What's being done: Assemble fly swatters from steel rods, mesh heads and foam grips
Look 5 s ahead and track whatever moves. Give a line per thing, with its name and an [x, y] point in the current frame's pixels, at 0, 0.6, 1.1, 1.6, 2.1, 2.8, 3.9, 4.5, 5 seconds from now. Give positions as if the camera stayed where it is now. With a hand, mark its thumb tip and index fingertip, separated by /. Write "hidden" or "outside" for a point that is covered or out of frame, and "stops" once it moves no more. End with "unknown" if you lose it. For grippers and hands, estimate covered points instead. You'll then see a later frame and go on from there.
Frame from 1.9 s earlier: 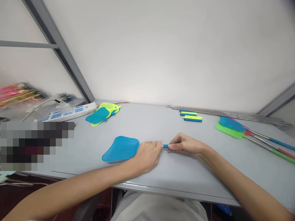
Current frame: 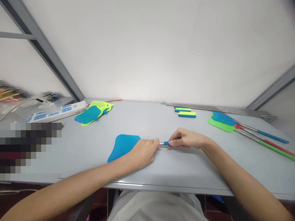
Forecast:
blue fly swatter with steel rod and blue grip: [132, 144] [139, 122] [141, 141] [142, 151] [148, 133] [178, 104] [236, 120] [231, 120] [226, 120]
blue mesh swatter head: [88, 115] [88, 115] [88, 115] [88, 115] [88, 115] [88, 115] [84, 114] [87, 109] [103, 110]
left hand: [156, 147]/[156, 148] [164, 140]/[167, 132] [137, 132]/[140, 133] [141, 144]/[140, 146] [147, 128]/[148, 128] [140, 118]/[144, 123] [99, 118]/[98, 116] [99, 115]/[94, 105] [112, 118]/[113, 108]
right hand: [171, 144]/[171, 150] [165, 136]/[161, 141] [162, 146]/[158, 153] [158, 153]/[160, 163] [166, 138]/[165, 147] [190, 119]/[191, 121] [244, 127]/[238, 124] unknown

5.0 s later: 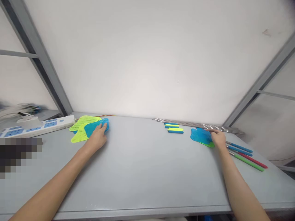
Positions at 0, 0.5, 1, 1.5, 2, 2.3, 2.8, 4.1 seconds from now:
long steel rod: hidden hidden [198, 125] [199, 124] [204, 113] [191, 119] [185, 135] [182, 141]
left hand: [103, 135]/[106, 124] [110, 135]/[109, 127] [110, 136]/[111, 128] [110, 136]/[111, 127] [117, 129]/[119, 123] [141, 138]/[146, 132] [134, 137]/[145, 149] [136, 138]/[144, 149]
right hand: [214, 135]/[209, 130] [196, 126]/[192, 123] [192, 127]/[191, 126] [195, 124]/[192, 124] [198, 114]/[189, 110] [191, 122]/[180, 116] [190, 140]/[177, 136] [182, 132]/[176, 140]

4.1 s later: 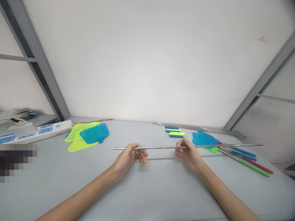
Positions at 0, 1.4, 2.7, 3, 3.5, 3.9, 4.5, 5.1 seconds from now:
long steel rod: [187, 147] [182, 149] [194, 147] [197, 147] [197, 148] [200, 147] stops
left hand: [138, 143]/[147, 156] [145, 147]/[145, 159] [149, 152]/[149, 151] [149, 155]/[151, 159] [149, 162]/[143, 170] [150, 162]/[144, 171] [148, 160]/[140, 170] [148, 161]/[141, 169]
right hand: [186, 137]/[180, 146] [180, 141]/[175, 145] [199, 135]/[202, 141] [200, 135]/[203, 143] [199, 137]/[202, 144] [201, 134]/[204, 143] [203, 133]/[206, 144] [203, 134]/[205, 146]

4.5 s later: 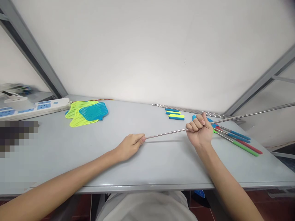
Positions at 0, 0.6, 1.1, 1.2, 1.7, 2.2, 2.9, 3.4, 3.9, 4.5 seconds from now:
long steel rod: [199, 126] [199, 128] [199, 128] [199, 128] [198, 129] [196, 129] [195, 130] [193, 131] [192, 130] [190, 131]
right hand: [204, 114]/[204, 125] [203, 115]/[203, 126] [203, 115]/[202, 127] [203, 115]/[202, 127] [201, 116]/[201, 127] [199, 117]/[198, 128] [198, 118]/[197, 129] [195, 119]/[194, 130] [191, 119]/[191, 127] [191, 123]/[195, 126]

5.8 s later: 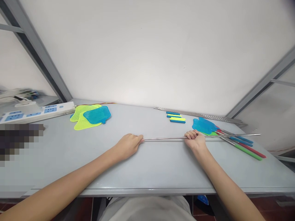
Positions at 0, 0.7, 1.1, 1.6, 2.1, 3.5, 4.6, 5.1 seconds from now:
left hand: [144, 140]/[139, 145] [145, 141]/[140, 146] [145, 142]/[140, 146] [145, 143]/[141, 147] [146, 143]/[141, 147] [148, 144]/[144, 149] [144, 143]/[144, 147] [141, 145]/[145, 147]
right hand: [192, 132]/[197, 134] [191, 132]/[196, 136] [191, 133]/[195, 136] [190, 133]/[194, 136] [190, 133]/[194, 136] [190, 133]/[194, 136] [185, 134]/[189, 136] [185, 134]/[190, 135]

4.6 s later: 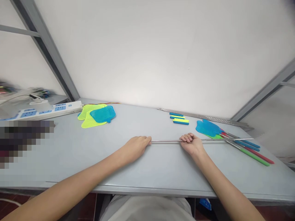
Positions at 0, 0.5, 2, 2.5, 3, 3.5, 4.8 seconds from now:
long steel rod: [190, 141] [190, 141] [193, 143] [191, 142] [191, 140] [193, 139] [196, 141]
left hand: [148, 143]/[148, 147] [144, 145]/[149, 146] [146, 148]/[149, 149] [152, 147]/[149, 150] [155, 145]/[154, 145] [153, 141]/[152, 143] [149, 145]/[143, 151]
right hand: [188, 135]/[193, 137] [189, 136]/[194, 137] [189, 137]/[194, 140] [188, 137]/[193, 138] [192, 135]/[198, 137] [194, 134]/[199, 137] [196, 134]/[200, 137]

